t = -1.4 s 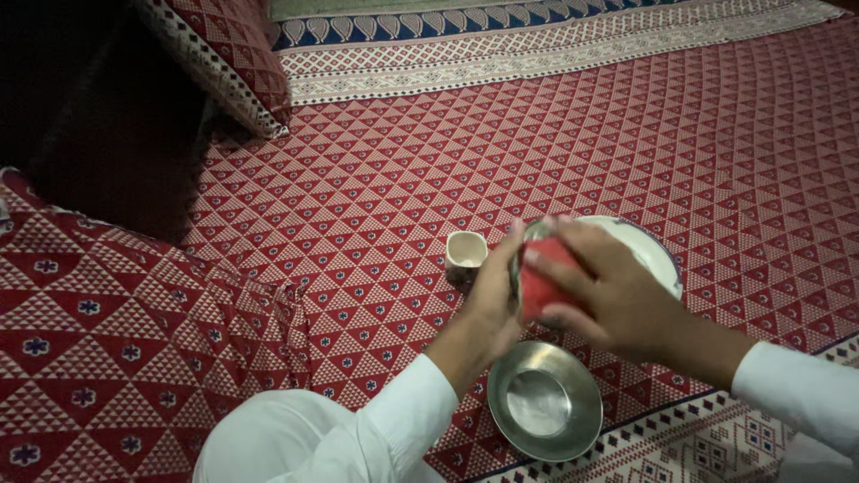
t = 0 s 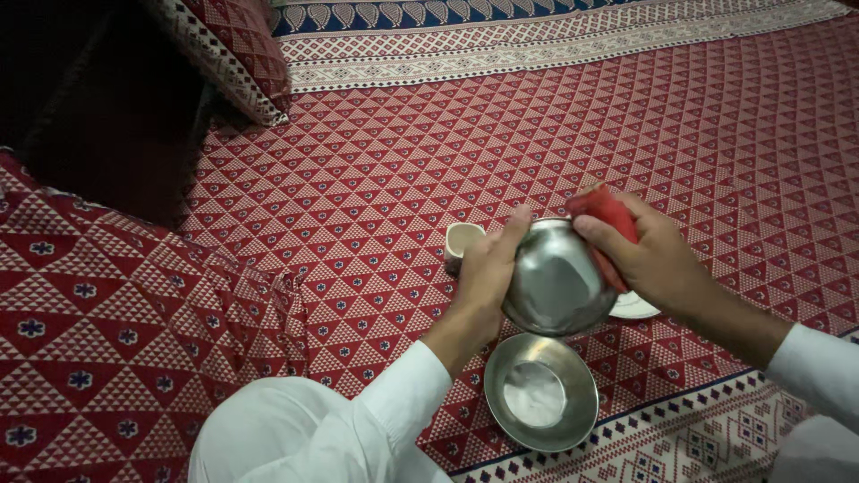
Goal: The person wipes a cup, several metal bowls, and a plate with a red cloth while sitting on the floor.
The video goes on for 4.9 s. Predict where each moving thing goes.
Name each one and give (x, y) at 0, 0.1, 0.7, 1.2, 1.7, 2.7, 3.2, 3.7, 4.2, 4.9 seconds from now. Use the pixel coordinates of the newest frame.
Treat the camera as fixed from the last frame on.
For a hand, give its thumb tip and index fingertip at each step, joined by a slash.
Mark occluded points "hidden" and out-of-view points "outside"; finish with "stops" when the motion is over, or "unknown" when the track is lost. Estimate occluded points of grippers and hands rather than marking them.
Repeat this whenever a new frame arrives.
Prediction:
red cloth: (607, 228) (592, 246) (612, 235) (588, 261) (628, 241) (598, 252) (621, 244) (625, 233) (635, 232) (634, 236)
small rounded steel bowl: (558, 276) (558, 288) (561, 264) (528, 223) (584, 282) (534, 229) (579, 286) (586, 280) (575, 249) (576, 247)
left hand: (519, 211)/(548, 238) (538, 221)/(545, 259) (509, 213)/(536, 235) (467, 198)/(501, 193) (546, 225)/(569, 236) (488, 202)/(523, 205) (536, 224)/(569, 232) (546, 235)/(579, 246) (551, 251)/(555, 223) (530, 225)/(566, 224)
right hand: (585, 224)/(575, 210) (569, 241)/(560, 240) (604, 212)/(590, 245) (580, 228)/(553, 256) (611, 208)/(586, 224) (600, 220)/(572, 248) (604, 213)/(575, 242) (609, 198)/(580, 226) (632, 198)/(595, 223) (631, 194)/(589, 219)

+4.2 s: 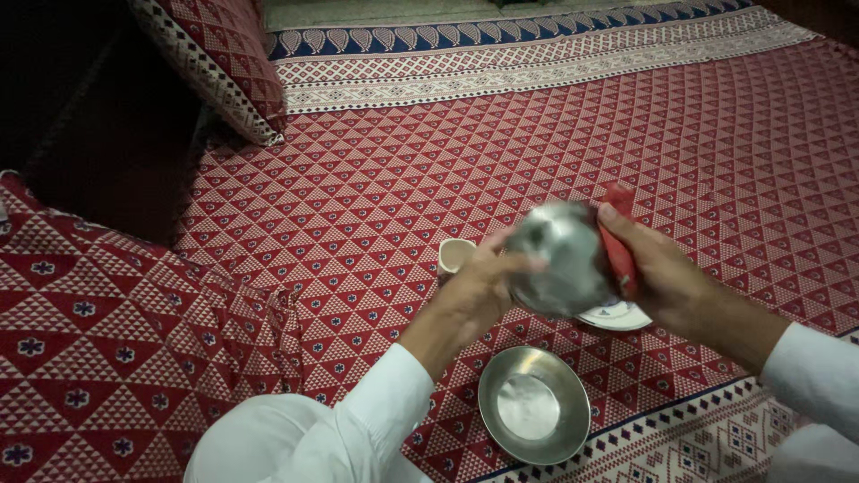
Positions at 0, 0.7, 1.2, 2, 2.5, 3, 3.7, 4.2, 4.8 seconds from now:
red cloth: (619, 241) (617, 245) (600, 257) (603, 260) (563, 275) (538, 307) (551, 314) (545, 322) (545, 305)
small rounded steel bowl: (561, 259) (562, 256) (539, 238) (558, 248) (562, 288) (547, 296) (554, 297) (547, 291) (552, 305)
left hand: (538, 261)/(542, 233) (517, 235)/(552, 234) (500, 225)/(525, 212) (510, 231)/(542, 249) (531, 255)/(570, 258) (524, 252)/(554, 255) (521, 234)/(570, 256) (518, 236)/(560, 253) (521, 248)/(548, 255)
right hand: (614, 209)/(580, 233) (613, 205)/(574, 229) (596, 218)/(558, 239) (585, 236)/(577, 225) (551, 275)/(563, 235) (536, 315)/(524, 290) (541, 313)/(529, 291) (539, 316)/(531, 296) (553, 303)/(543, 278)

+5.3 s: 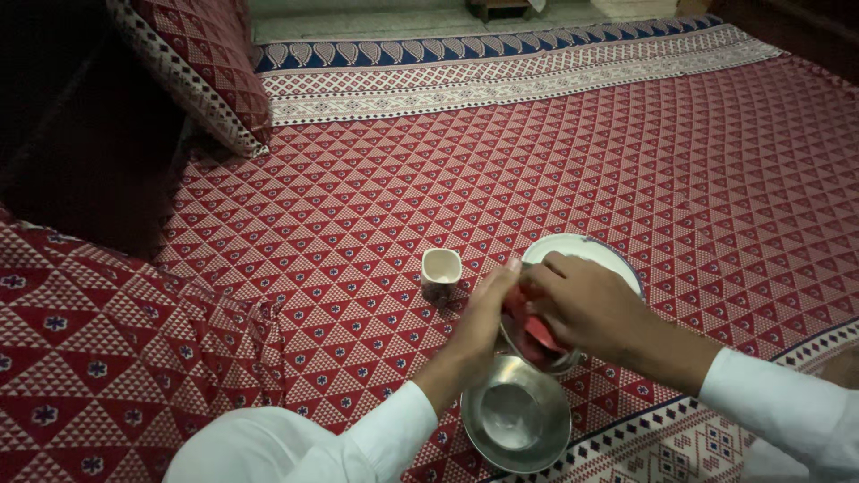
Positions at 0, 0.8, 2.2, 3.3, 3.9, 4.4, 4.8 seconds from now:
red cloth: (532, 322) (529, 315) (551, 272) (565, 252) (566, 255) (571, 248) (550, 264)
small rounded steel bowl: (540, 322) (537, 316) (513, 290) (537, 270) (541, 275) (537, 270) (526, 263)
left hand: (505, 264)/(531, 271) (488, 249)/(546, 267) (491, 251)/(485, 257) (510, 253)/(535, 263) (504, 248)/(535, 246) (492, 241)/(530, 247) (487, 242)/(506, 245)
right hand: (534, 310)/(530, 287) (520, 303)/(510, 274) (552, 265)/(539, 286) (566, 250)/(575, 213) (561, 263)/(569, 207) (566, 250)/(576, 200) (540, 290)/(560, 209)

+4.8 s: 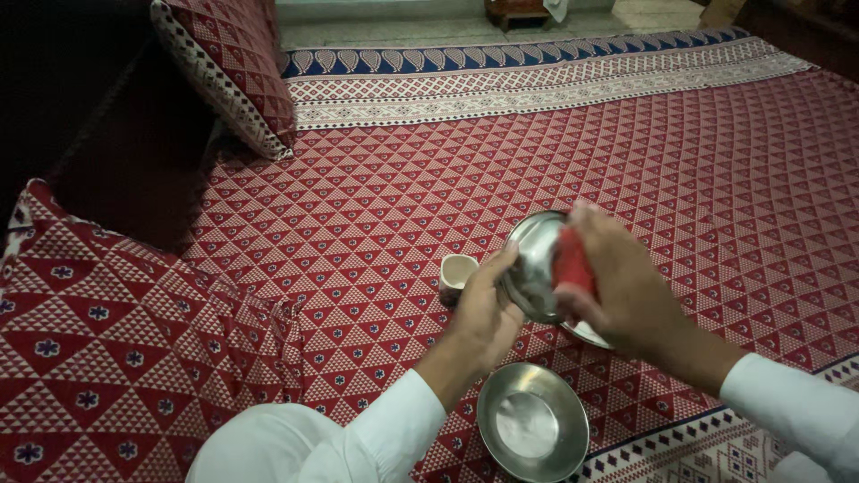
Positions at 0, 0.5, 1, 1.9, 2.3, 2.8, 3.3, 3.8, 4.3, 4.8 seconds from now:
red cloth: (572, 268) (564, 281) (559, 289) (599, 292) (582, 299) (581, 298) (579, 300) (574, 301) (549, 313) (542, 373)
small rounded steel bowl: (548, 266) (543, 271) (552, 274) (467, 325) (443, 333) (435, 349) stops
flat-bottomed steel bowl: (533, 423) (533, 423) (533, 423) (533, 423) (533, 423) (538, 428) (537, 402) (568, 361) (566, 333) (524, 316)
left hand: (509, 244)/(528, 248) (507, 250)/(529, 256) (517, 253)/(538, 262) (481, 337)/(485, 328) (459, 374)/(457, 351) (524, 374)/(533, 357) (545, 349)/(547, 332) (544, 298)/(544, 303) (520, 281)/(520, 288) (492, 265)/(492, 274)
right hand: (560, 293)/(583, 214) (551, 312)/(573, 231) (541, 319)/(567, 230) (579, 280)/(595, 275) (561, 295)/(578, 286) (557, 300)/(576, 288) (555, 301)/(575, 288) (553, 322)/(567, 268) (559, 316)/(552, 279) (541, 385)/(519, 348)

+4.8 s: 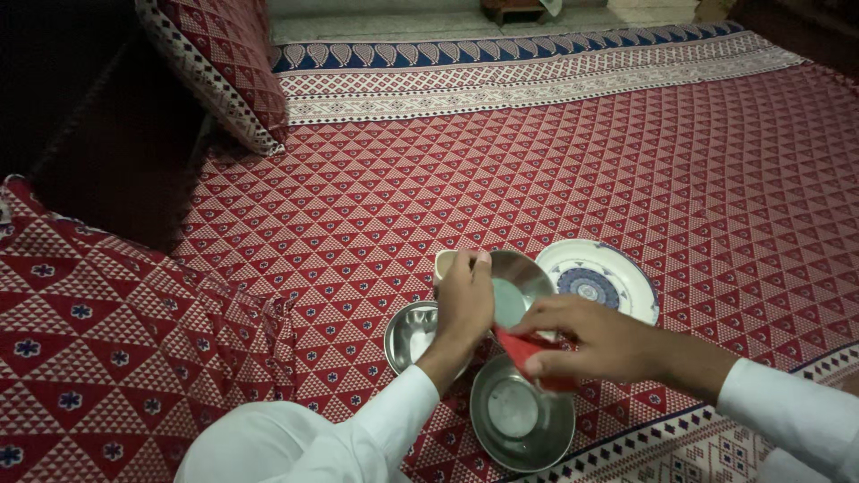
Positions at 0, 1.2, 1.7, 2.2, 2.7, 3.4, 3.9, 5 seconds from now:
red cloth: (533, 358) (520, 312) (527, 280) (542, 258) (551, 257) (560, 261) (557, 268) (560, 276)
flat-bottomed steel bowl: (513, 301) (533, 303) (544, 310) (566, 325) (561, 322) (560, 322) (557, 315) (546, 301)
left hand: (484, 253)/(485, 262) (501, 257)/(502, 266) (505, 258)/(506, 269) (533, 261)/(526, 275) (534, 266)/(522, 277) (528, 263)/(520, 272) (525, 261)/(520, 264) (528, 253)/(518, 255)
right hand: (531, 370)/(511, 335) (530, 353)/(519, 344) (533, 342)/(518, 321) (556, 328)/(534, 299) (550, 324)/(532, 298) (553, 317)/(539, 291) (549, 319)/(533, 287) (554, 321)/(541, 297)

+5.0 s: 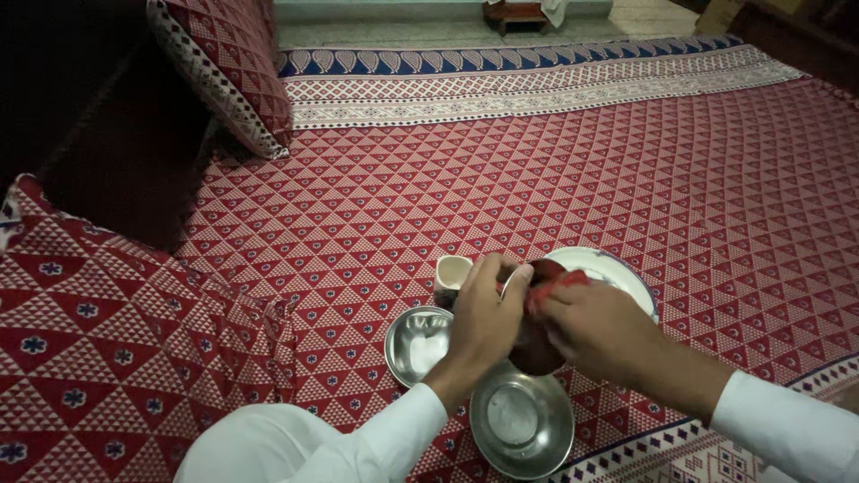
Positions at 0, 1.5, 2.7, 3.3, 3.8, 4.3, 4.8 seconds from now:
red cloth: (557, 290) (545, 276) (617, 258) (555, 301) (570, 310) (552, 321) (537, 333)
flat-bottomed steel bowl: (541, 318) (549, 316) (555, 297) (585, 354) (570, 332) (563, 326) (556, 326)
left hand: (523, 268)/(514, 269) (517, 255)/(514, 265) (547, 266)/(533, 289) (539, 298)/(570, 299) (525, 280)/(559, 287) (519, 272)/(550, 271) (517, 272)/(548, 270)
right hand: (552, 336)/(538, 311) (538, 317)/(531, 291) (608, 260)/(604, 243) (547, 288)/(563, 252) (545, 314)/(565, 271) (532, 335)/(537, 280) (522, 350)/(521, 276)

